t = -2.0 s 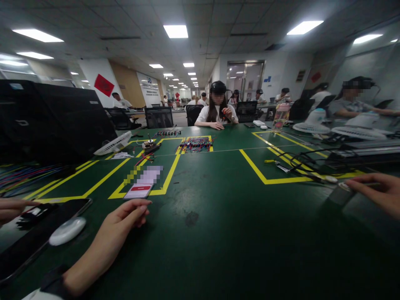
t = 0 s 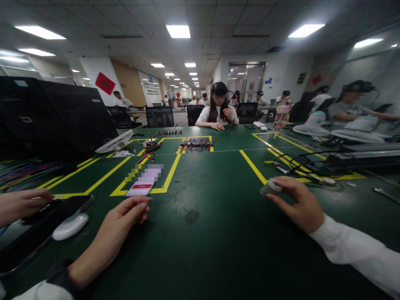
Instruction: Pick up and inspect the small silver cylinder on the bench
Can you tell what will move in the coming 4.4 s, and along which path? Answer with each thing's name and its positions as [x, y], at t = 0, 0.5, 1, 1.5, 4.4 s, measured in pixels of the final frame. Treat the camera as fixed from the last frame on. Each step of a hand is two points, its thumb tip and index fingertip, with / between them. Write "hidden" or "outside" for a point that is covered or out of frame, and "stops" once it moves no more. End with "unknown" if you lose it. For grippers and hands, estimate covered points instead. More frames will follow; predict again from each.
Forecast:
small silver cylinder: [270, 189] [220, 202] [222, 202] [236, 191] hidden
left hand: [148, 202]/[150, 199] [174, 206]/[175, 197] [215, 184]/[217, 185] [208, 203]/[212, 188] [149, 198]/[151, 198]
right hand: [273, 199]/[275, 183] [221, 220]/[222, 182] [222, 214]/[220, 196] [235, 200]/[235, 184] unknown

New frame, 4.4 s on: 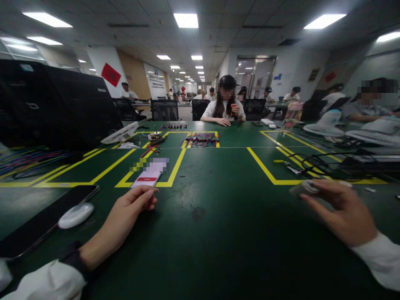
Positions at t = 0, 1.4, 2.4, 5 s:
small silver cylinder: hidden [229, 203] [356, 205] [323, 198]
left hand: [155, 192]/[157, 192] [217, 204]/[220, 203] [151, 190]/[154, 188] [158, 192]/[161, 192]

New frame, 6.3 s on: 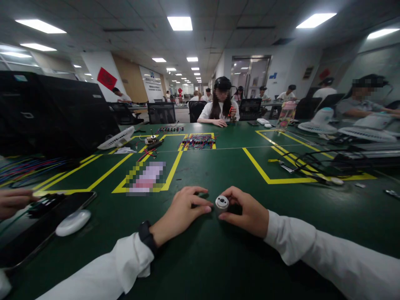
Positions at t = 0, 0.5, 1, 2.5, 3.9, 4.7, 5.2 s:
small silver cylinder: [222, 207] [278, 187] [351, 196] [355, 195] [324, 185] [225, 207] [231, 205]
left hand: [210, 205]/[214, 202] [175, 191]/[181, 186] [150, 197]/[155, 196] [149, 197]/[155, 196] [146, 199]/[150, 197] [219, 205]/[220, 196] [218, 212]/[222, 206]
right hand: [221, 219]/[220, 201] [276, 190]/[279, 179] unknown

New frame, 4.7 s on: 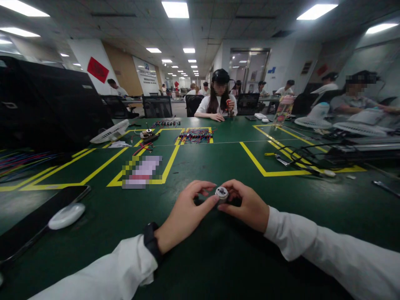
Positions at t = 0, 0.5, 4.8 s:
small silver cylinder: [221, 197] [228, 196] [343, 185]
left hand: [216, 197]/[217, 188] [215, 203]/[219, 198] [156, 194]/[161, 197]
right hand: [219, 208]/[219, 191] [227, 206]/[226, 191] [353, 179]/[360, 177]

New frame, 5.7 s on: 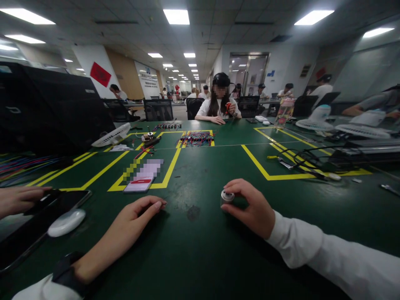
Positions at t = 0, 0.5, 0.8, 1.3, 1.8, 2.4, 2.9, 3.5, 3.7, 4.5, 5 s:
small silver cylinder: [227, 200] [223, 199] [221, 199] [226, 197] [261, 188] [307, 189] [351, 189] [351, 189] [352, 189] [350, 190] [284, 193]
left hand: [163, 202]/[168, 204] [172, 201]/[175, 200] [217, 194]/[219, 186] [213, 203]/[215, 200] [177, 188]/[181, 185] [142, 197]/[144, 194] [139, 198]/[142, 197] [142, 199]/[142, 196] [141, 200]/[143, 196] stops
right hand: [226, 209]/[226, 192] [226, 210]/[222, 192] [222, 211]/[218, 193] [229, 208]/[224, 193] [262, 196]/[261, 178] [303, 190]/[307, 177] [243, 192]/[239, 189] [353, 182]/[357, 179] [358, 182]/[365, 178] [358, 182]/[366, 174] [290, 199]/[292, 184]

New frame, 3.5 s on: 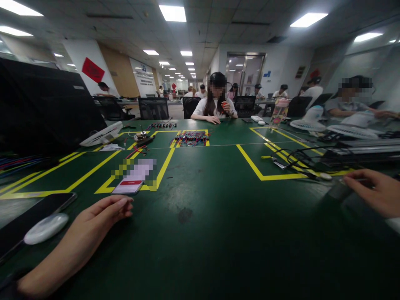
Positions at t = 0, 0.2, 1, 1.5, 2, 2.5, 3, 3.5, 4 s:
small silver cylinder: [341, 190] [342, 189] [341, 190] [276, 195] [218, 204] [219, 204] [219, 204] [266, 182] [338, 188]
left hand: [130, 202]/[131, 198] [129, 203]/[131, 199] [129, 202]/[132, 200] [132, 202]/[135, 200] [161, 207]/[166, 203] [217, 190]/[217, 191] [209, 209]/[216, 204] [176, 191]/[180, 181] [136, 193]/[139, 191]
right hand: [344, 183]/[347, 179] [348, 182]/[355, 178] [348, 182]/[355, 174] [283, 200]/[284, 185] [218, 216]/[218, 193] [218, 216]/[217, 199] [219, 215]/[217, 198] [264, 186]/[266, 177] [313, 187]/[325, 173]

